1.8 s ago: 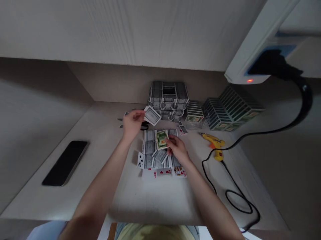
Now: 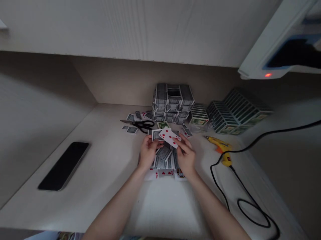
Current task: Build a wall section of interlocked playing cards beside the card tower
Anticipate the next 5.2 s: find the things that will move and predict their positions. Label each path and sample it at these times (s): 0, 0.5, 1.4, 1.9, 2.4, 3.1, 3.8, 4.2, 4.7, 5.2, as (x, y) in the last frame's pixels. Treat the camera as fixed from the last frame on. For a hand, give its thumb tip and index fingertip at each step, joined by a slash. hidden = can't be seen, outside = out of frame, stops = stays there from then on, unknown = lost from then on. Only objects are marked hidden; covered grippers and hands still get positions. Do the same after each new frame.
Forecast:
six of diamonds playing card: (157, 135) (170, 139) (164, 142) (168, 142) (167, 142) (167, 143) (166, 143) (166, 143) (167, 143) (169, 142)
red diamonds playing card: (170, 137) (179, 138) (172, 138) (174, 140) (175, 142) (174, 142) (175, 142) (175, 142) (175, 142) (177, 140)
left hand: (159, 139)/(156, 138) (162, 145)/(167, 143) (163, 140)/(160, 140) (163, 140)/(163, 143) (162, 140)/(163, 144) (163, 140)/(162, 145) (163, 140)/(162, 141) stops
right hand: (180, 146)/(174, 139) (178, 146)/(174, 139) (173, 145)/(175, 136) (173, 142)/(174, 143) (171, 144)/(174, 142) (170, 145)/(172, 142) (170, 144)/(170, 142) (170, 144)/(170, 142) (170, 144)/(170, 143) (172, 142)/(173, 141)

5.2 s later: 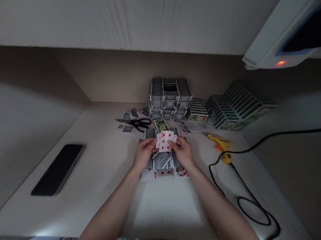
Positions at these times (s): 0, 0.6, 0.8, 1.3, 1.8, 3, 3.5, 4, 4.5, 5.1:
left hand: (157, 140)/(158, 140) (163, 142)/(162, 138) (163, 143)/(161, 139) (162, 143)/(160, 141) (162, 143)/(159, 142) (159, 140)/(157, 149) (159, 140)/(157, 151) (162, 141)/(160, 150) stops
right hand: (169, 142)/(170, 140) (169, 143)/(170, 141) (168, 143)/(169, 142) (167, 145)/(169, 144) (167, 146)/(169, 145) (165, 145)/(166, 146) (166, 146)/(166, 146) (168, 143)/(169, 143) stops

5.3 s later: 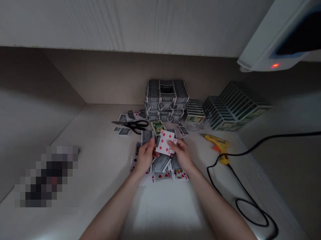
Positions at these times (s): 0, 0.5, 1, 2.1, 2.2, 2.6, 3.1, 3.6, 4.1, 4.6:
six of diamonds playing card: (166, 142) (165, 144) (161, 148) (161, 149) (161, 148) (164, 144) stops
red diamonds playing card: (175, 142) (174, 142) (170, 144) (169, 146) (170, 145) (173, 143) stops
left hand: (155, 140)/(156, 152) (161, 146)/(158, 155) (158, 144)/(156, 153) (157, 142)/(154, 153) (157, 142)/(154, 153) (159, 144)/(159, 149) stops
right hand: (168, 143)/(168, 145) (168, 144)/(166, 143) (165, 147)/(165, 149) (163, 148)/(164, 150) (164, 147)/(165, 149) (167, 143)/(166, 145) stops

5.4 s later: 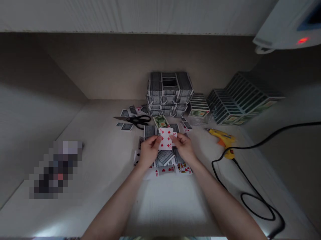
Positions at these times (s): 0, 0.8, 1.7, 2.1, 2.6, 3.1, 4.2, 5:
six of diamonds playing card: (166, 139) (165, 136) (168, 137) (169, 137) (168, 138) (172, 142) stops
left hand: (161, 139)/(162, 142) (161, 140)/(162, 140) (164, 144)/(164, 145) (165, 144)/(164, 147) (163, 144)/(162, 146) (169, 148)/(170, 149) (165, 145)/(166, 146) (168, 147)/(170, 147)
right hand: (171, 137)/(168, 136) (172, 138)/(169, 136) (174, 138)/(172, 135) (174, 139)/(173, 138) (175, 139)/(173, 134) (176, 140)/(175, 134) stops

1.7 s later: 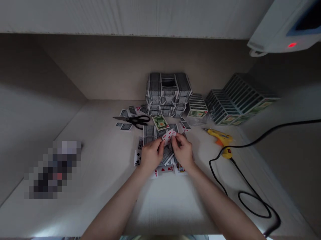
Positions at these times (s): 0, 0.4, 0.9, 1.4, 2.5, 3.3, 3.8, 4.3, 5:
left hand: (163, 143)/(163, 144) (164, 144)/(163, 146) (162, 143)/(161, 146) (168, 147)/(169, 148) (164, 145)/(165, 146) (167, 147)/(169, 146) (166, 147)/(167, 148) (167, 146)/(166, 151) (165, 147)/(168, 146)

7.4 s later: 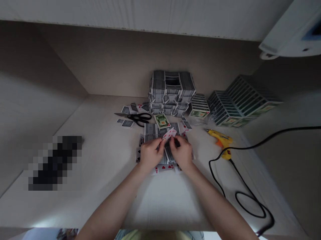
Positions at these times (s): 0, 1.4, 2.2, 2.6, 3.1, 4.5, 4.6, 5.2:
six of diamonds playing card: (168, 135) (163, 133) (166, 141) (165, 141) (166, 142) (159, 145) (159, 145) (156, 146)
left hand: (164, 142)/(163, 145) (160, 138)/(159, 144) (163, 140)/(156, 148) (163, 140)/(158, 148) (164, 140)/(160, 148) (168, 142)/(163, 141) (169, 142)/(163, 141) (164, 139)/(162, 137)
right hand: (173, 139)/(171, 138) (171, 138)/(170, 138) (173, 136)/(170, 145) (172, 137)/(170, 146) (171, 137)/(170, 146) (165, 144)/(161, 146) (165, 144)/(162, 147) (162, 145)/(157, 144)

